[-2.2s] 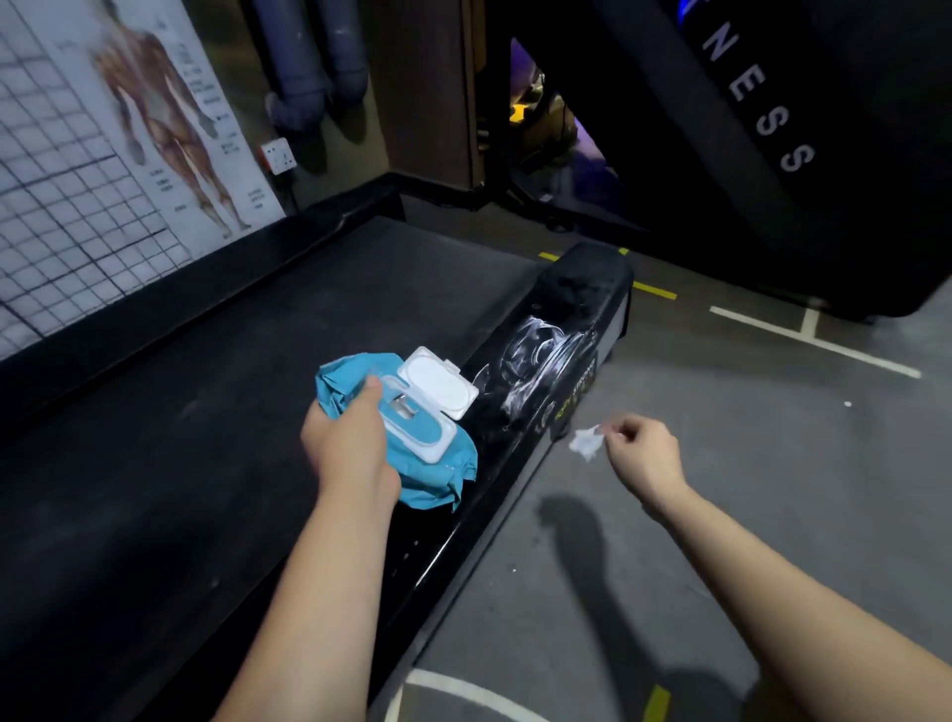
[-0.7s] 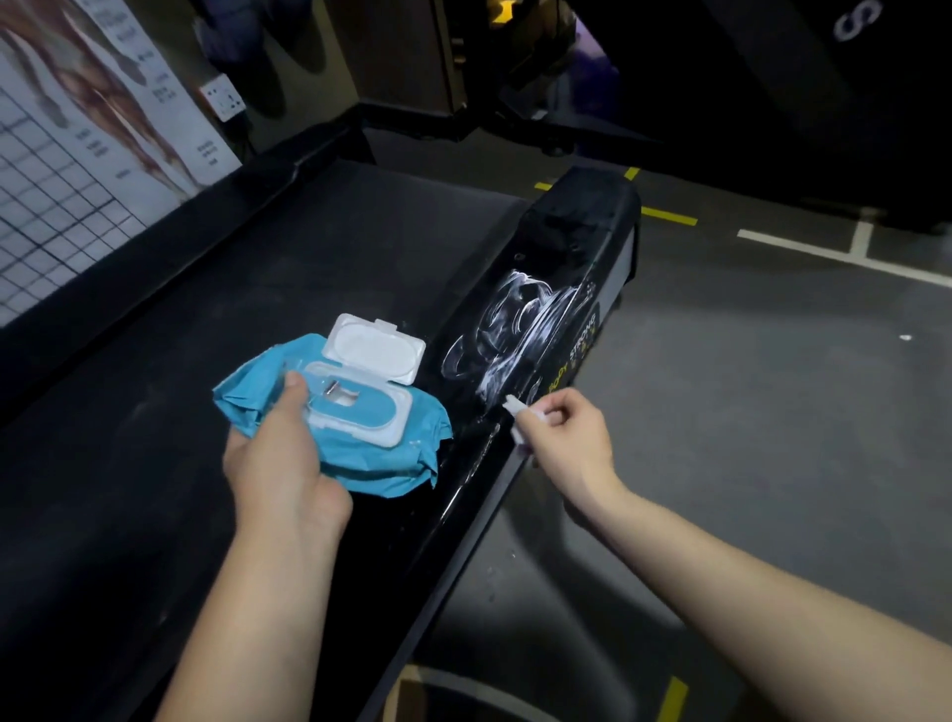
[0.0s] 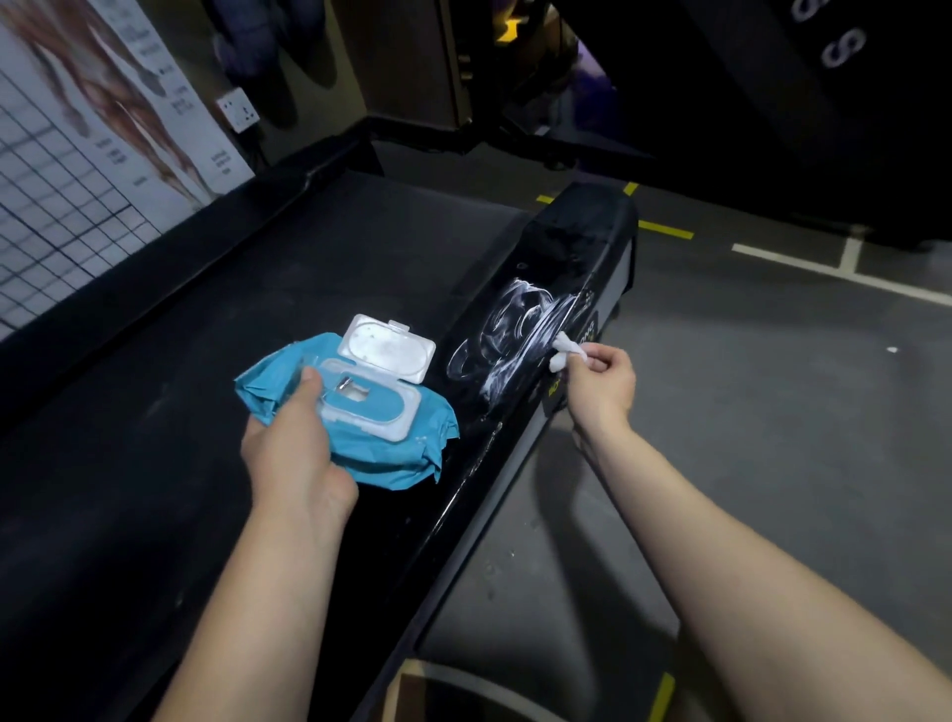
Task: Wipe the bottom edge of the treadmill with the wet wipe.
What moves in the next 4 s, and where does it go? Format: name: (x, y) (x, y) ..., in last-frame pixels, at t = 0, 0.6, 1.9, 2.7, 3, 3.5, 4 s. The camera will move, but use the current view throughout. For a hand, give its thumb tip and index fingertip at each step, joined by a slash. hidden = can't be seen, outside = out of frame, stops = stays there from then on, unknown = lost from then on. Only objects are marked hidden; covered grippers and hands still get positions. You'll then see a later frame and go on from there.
teal wet wipe pack: (357, 402) (361, 422) (338, 414) (377, 387) (372, 385) (378, 397) (370, 392)
small crumpled white wipe: (567, 351) (547, 397) (577, 334) (589, 288) (585, 293) (604, 309) (564, 325)
left hand: (324, 366)/(309, 354) (310, 384)/(296, 392) (290, 378)/(282, 377) (337, 362)/(329, 356) (332, 360)/(320, 354) (340, 371)/(329, 364) (331, 364)/(319, 361)
right hand: (577, 360)/(583, 348) (559, 404)/(561, 408) (595, 351)/(592, 333) (589, 301)/(595, 285) (580, 302)/(583, 305) (615, 311)/(605, 318) (565, 333)/(562, 325)

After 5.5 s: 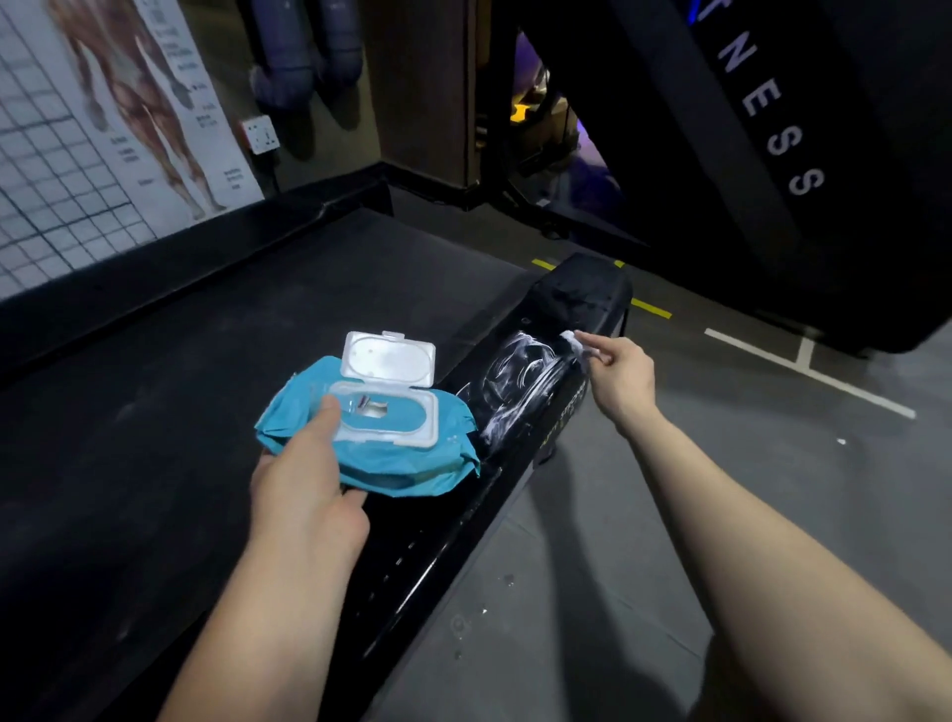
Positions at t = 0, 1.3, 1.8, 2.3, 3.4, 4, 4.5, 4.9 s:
teal wet wipe pack: (373, 418) (380, 419) (391, 420) (373, 426) (397, 415) (372, 410) (346, 399) (336, 407)
small crumpled white wipe: (574, 342) (583, 350) (558, 346) (529, 397) (569, 338) (546, 357) (520, 398) (501, 402)
left hand: (341, 389)/(327, 387) (354, 390)/(354, 393) (366, 390)/(363, 393) (343, 393)/(341, 391) (369, 383)/(360, 382) (341, 380)/(334, 378) (309, 375)/(297, 379) (294, 385)/(282, 389)
right hand: (597, 352)/(578, 336) (599, 347)/(587, 334) (572, 355)/(565, 352) (547, 405)/(532, 404) (585, 345)/(577, 341) (555, 357)/(550, 361) (542, 398)/(541, 404) (518, 400)/(509, 405)

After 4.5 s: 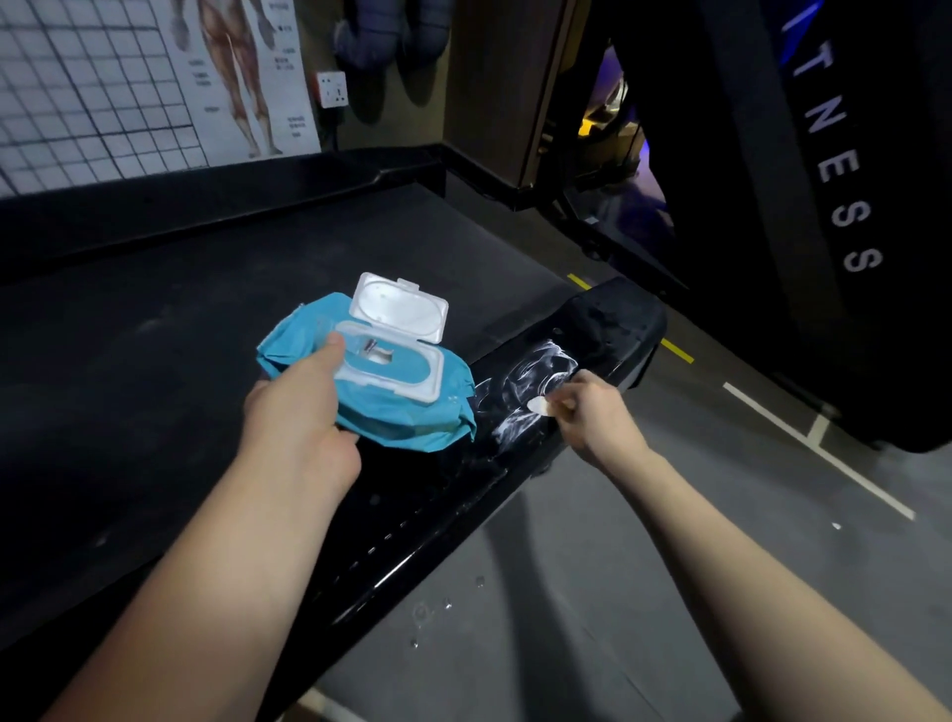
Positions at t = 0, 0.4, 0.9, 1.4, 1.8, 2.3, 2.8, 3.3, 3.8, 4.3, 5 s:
teal wet wipe pack: (376, 365) (365, 370) (326, 383) (339, 365) (346, 370) (320, 370) (329, 371) (332, 371) (388, 402) stops
small crumpled white wipe: (538, 405) (523, 405) (552, 413) (477, 445) (498, 411) (465, 448) (496, 381) (442, 368) (465, 362) (488, 355) (500, 358)
left hand: (347, 332)/(332, 333) (331, 338)/(316, 339) (285, 350)/(269, 359) (300, 326)/(280, 328) (314, 332)/(298, 322) (287, 330)/(263, 322) (302, 333)/(276, 326) (301, 337)/(276, 330) (359, 357)/(347, 350) stops
right hand: (561, 411)/(558, 416) (541, 406)/(531, 409) (584, 419)/(566, 411) (504, 464)/(506, 474) (511, 425)/(511, 430) (494, 463)/(478, 455) (509, 391)/(506, 393) (456, 378)/(453, 376) (468, 434)/(480, 438) (500, 364)/(504, 375) (510, 356)/(521, 372)

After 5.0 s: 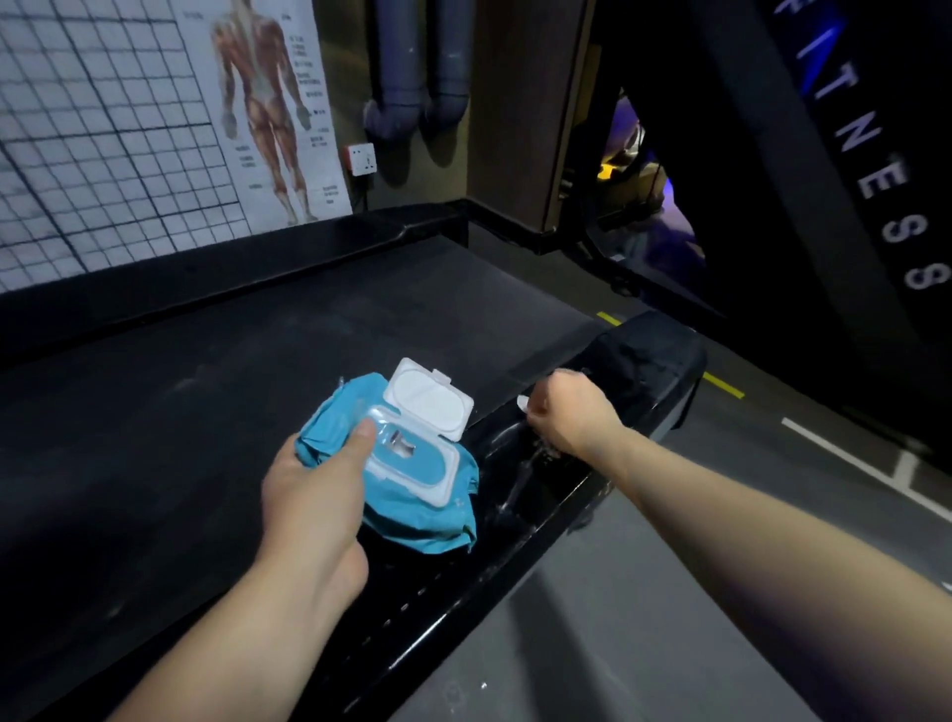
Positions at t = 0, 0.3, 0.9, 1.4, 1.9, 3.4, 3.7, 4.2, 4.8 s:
teal wet wipe pack: (402, 457) (415, 453) (407, 441) (409, 446) (407, 445) (400, 437) (397, 436) (401, 439) (387, 428)
small crumpled white wipe: (524, 402) (585, 369) (543, 441) (586, 400) (551, 446) (558, 391) (554, 375) (585, 376) (532, 420)
left hand: (372, 412)/(359, 399) (393, 420)/(383, 402) (384, 408)/(369, 390) (382, 414)/(364, 392) (383, 410)/(364, 389) (372, 404)/(352, 387) (368, 404)/(348, 387) (373, 407)/(355, 390) (357, 395)/(338, 381)
right hand: (534, 399)/(547, 416) (598, 377)/(592, 383) (563, 443)/(556, 451) (601, 409)/(581, 392) (567, 455)/(546, 449) (560, 406)/(561, 406) (555, 377)/(557, 371) (595, 383)/(589, 395) (550, 415)/(536, 417)

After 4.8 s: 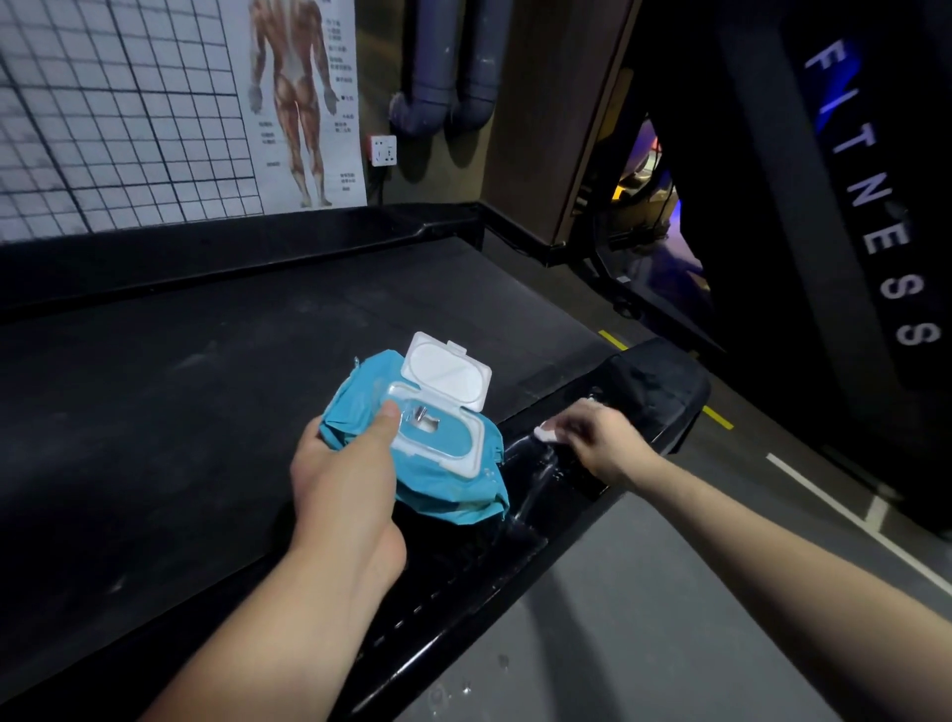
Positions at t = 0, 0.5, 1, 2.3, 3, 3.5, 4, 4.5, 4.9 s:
teal wet wipe pack: (425, 432) (426, 435) (423, 430) (423, 432) (405, 425) (423, 456) outside hidden hidden
small crumpled white wipe: (546, 433) (587, 392) (581, 428) (589, 383) (538, 440) (547, 451) (552, 563) outside hidden
left hand: (401, 396)/(382, 380) (401, 400)/(383, 382) (397, 397)/(376, 380) (402, 395)/(382, 377) (386, 393)/(364, 373) (402, 420)/(386, 410) outside/(88, 634) unknown
right hand: (565, 431)/(550, 431) (592, 395)/(591, 398) (591, 424)/(592, 422) (600, 387)/(601, 391) (539, 444)/(545, 442) (565, 459)/(560, 458) (539, 547)/(560, 584) outside unknown

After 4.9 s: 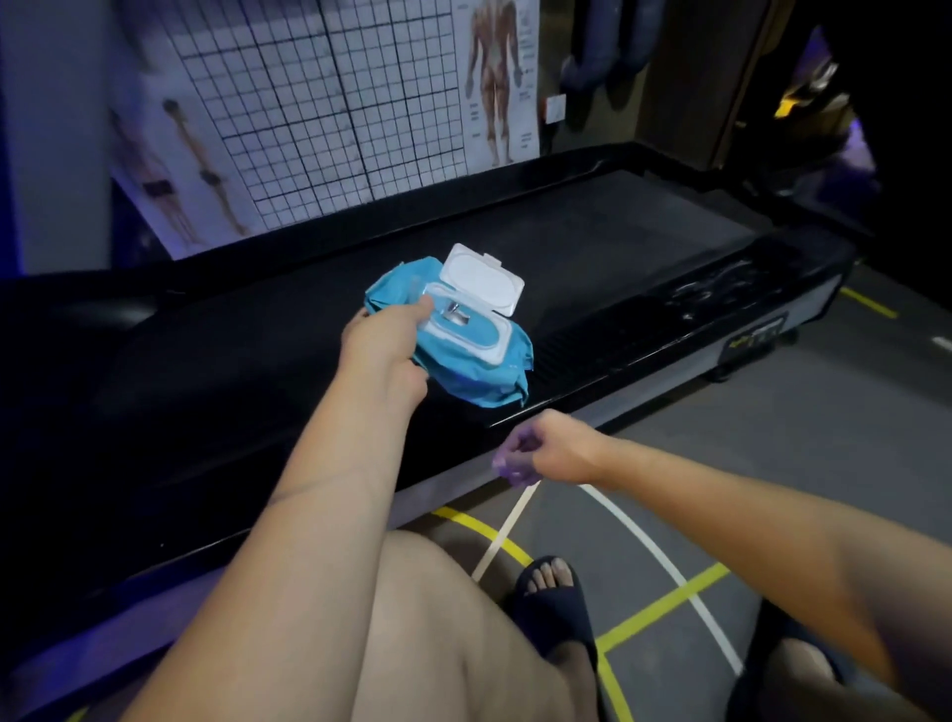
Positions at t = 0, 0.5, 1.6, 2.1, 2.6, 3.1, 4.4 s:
teal wet wipe pack: (455, 327) (593, 303) (720, 316) (686, 342) (677, 342) (662, 337) (615, 308)
large fresh white wipe: hidden hidden hidden hidden hidden (730, 281) (783, 231)
left hand: (436, 308)/(422, 297) (578, 261)/(559, 261) (741, 252)/(726, 260) (699, 285)/(677, 303) (678, 284)/(671, 288) (645, 281)/(634, 288) (586, 262)/(571, 272)
right hand: (502, 468)/(502, 471) (770, 259)/(758, 260) (745, 291)/(744, 288) (716, 316)/(720, 329) (703, 321)/(711, 349) (810, 255)/(801, 264) outside

